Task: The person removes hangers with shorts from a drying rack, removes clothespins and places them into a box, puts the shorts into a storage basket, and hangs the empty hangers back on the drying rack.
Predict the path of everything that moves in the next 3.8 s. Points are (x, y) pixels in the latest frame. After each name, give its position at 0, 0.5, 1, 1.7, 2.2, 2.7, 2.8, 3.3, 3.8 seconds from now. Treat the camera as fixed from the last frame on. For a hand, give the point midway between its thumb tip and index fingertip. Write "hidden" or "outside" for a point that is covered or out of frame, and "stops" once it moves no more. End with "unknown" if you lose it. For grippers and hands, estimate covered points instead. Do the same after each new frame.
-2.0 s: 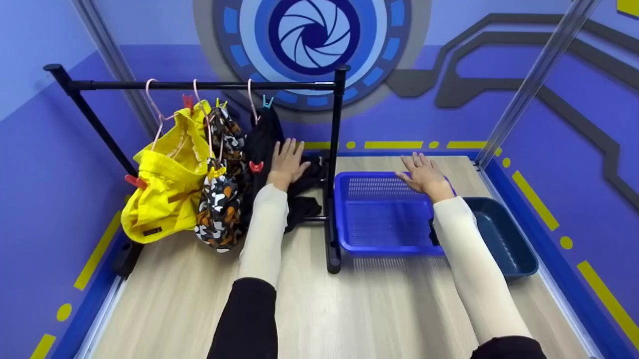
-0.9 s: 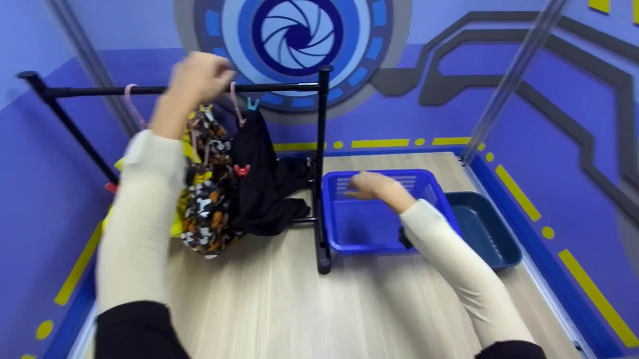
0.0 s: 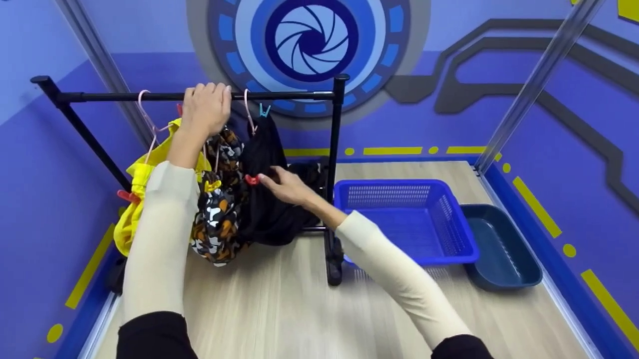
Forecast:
black shorts: (270, 194) (270, 194) (264, 193) (271, 195) (279, 189) (315, 190) (318, 190) (330, 183) (358, 160)
pink wire hanger: (254, 130) (254, 130) (252, 131) (262, 131) (281, 124) (296, 125) (300, 128) (315, 131) (371, 104)
red clothespin: (252, 179) (252, 179) (249, 181) (273, 182) (289, 174) hidden hidden hidden hidden
light blue clothespin: (265, 111) (265, 111) (265, 111) (263, 113) (274, 106) (275, 109) (272, 112) (264, 123) (296, 104)
left hand: (230, 97) (231, 98) (231, 98) (232, 97) (231, 97) (242, 104) (247, 117) (268, 135) (293, 120)
right hand: (268, 175) (260, 170) (253, 177) (274, 170) (293, 160) (327, 157) (336, 159) (367, 143) (424, 104)

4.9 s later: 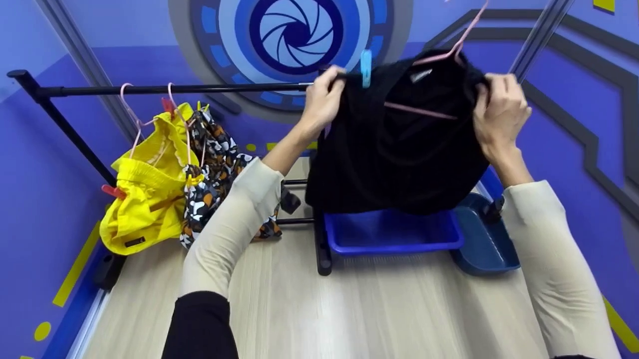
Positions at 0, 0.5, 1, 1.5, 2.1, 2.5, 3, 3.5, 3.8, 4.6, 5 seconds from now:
black shorts: (399, 145) (388, 181) (383, 200) (384, 208) (382, 208) (383, 205) (384, 212) stops
pink wire hanger: (442, 80) (403, 135) (384, 176) (377, 193) (373, 190) (372, 186) (374, 198) stops
red clothespin: hidden hidden hidden (415, 198) (413, 185) (413, 177) (429, 158) (472, 147) (489, 170) (488, 234) hidden
light blue clothespin: (365, 68) (341, 129) (330, 171) (326, 189) (322, 194) (322, 196) (323, 199) stops
left hand: (350, 83) (332, 142) (333, 181) (325, 197) (321, 204) (322, 206) stops
right hand: (484, 85) (443, 139) (421, 182) (417, 193) (416, 178) (416, 169) (432, 152) (477, 145) (490, 174) (492, 239) (494, 243)

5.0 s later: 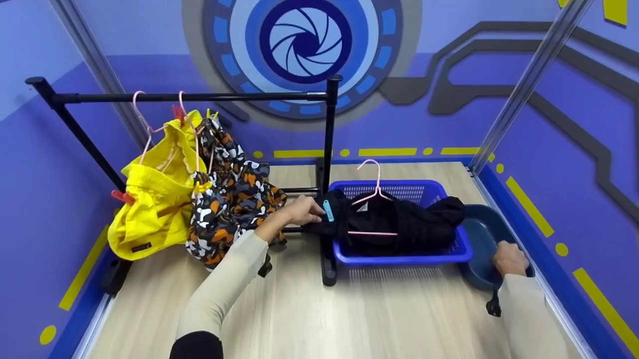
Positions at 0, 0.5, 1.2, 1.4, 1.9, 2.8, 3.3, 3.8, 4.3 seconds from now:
pink wire hanger: (377, 209) (377, 209) (392, 227) (395, 227) (391, 222) stops
light blue clothespin: (329, 210) (328, 210) (340, 204) (341, 205) (337, 208) (339, 210) (338, 210) (364, 196) (401, 175)
left hand: (327, 220) (327, 221) (332, 208) (333, 208) (332, 213) stops

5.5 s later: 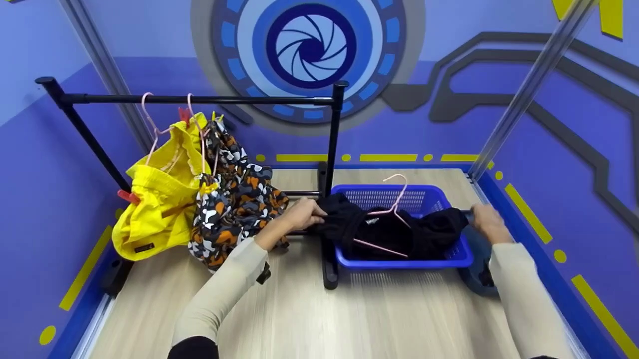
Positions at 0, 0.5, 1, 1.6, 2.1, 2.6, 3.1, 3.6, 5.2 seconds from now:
black shorts: (389, 233) (389, 232) (389, 232) (387, 233) (387, 232) (389, 229) (390, 222) (388, 225) (393, 219)
pink wire hanger: (389, 227) (388, 226) (387, 225) (387, 225) (388, 225) (391, 217) (400, 201) (401, 212) hidden
light blue clothespin: (469, 215) (472, 241) hidden hidden (479, 249) stops
left hand: (331, 221) (330, 221) (330, 220) (330, 220) (334, 220) (341, 219) (338, 208) (345, 211) (338, 205)
right hand: (477, 222) (484, 244) (486, 245) (433, 208) (409, 231) (419, 214) (431, 204) (432, 211) unknown

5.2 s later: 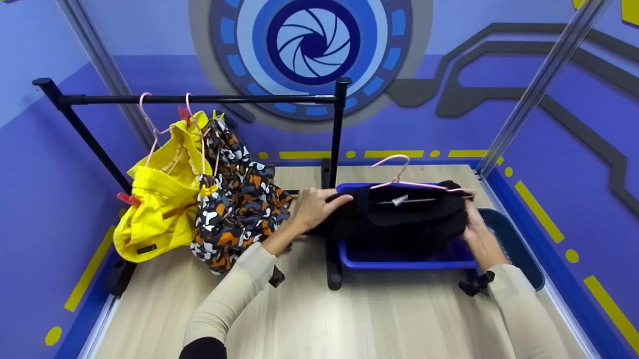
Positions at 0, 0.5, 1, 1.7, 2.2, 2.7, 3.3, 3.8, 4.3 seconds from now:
black shorts: (397, 221) (389, 223) (381, 227) (378, 228) (378, 225) (384, 228) stops
pink wire hanger: hidden (394, 184) (401, 186) (413, 189) (455, 169) (465, 160) (427, 170) (426, 182) (408, 193)
left hand: (341, 206) (338, 202) (345, 204) (352, 204) (349, 191) (364, 231) (330, 171) (255, 105) (230, 104)

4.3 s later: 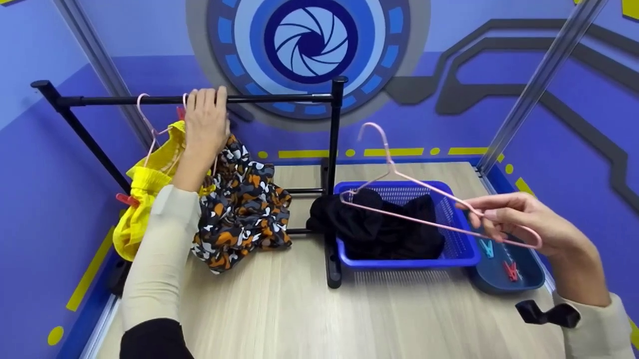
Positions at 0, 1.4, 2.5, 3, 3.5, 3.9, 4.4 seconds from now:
black shorts: (381, 227) (381, 227) (381, 227) (381, 227) (384, 228) (391, 226) (404, 200)
pink wire hanger: (404, 191) (304, 146) (291, 149) stops
left hand: (227, 104) (226, 118) (226, 114) (312, 154) (376, 209) (360, 204) (359, 172)
right hand: (473, 212) (320, 193) (320, 210) (399, 212) (409, 234) (447, 209) (470, 171)

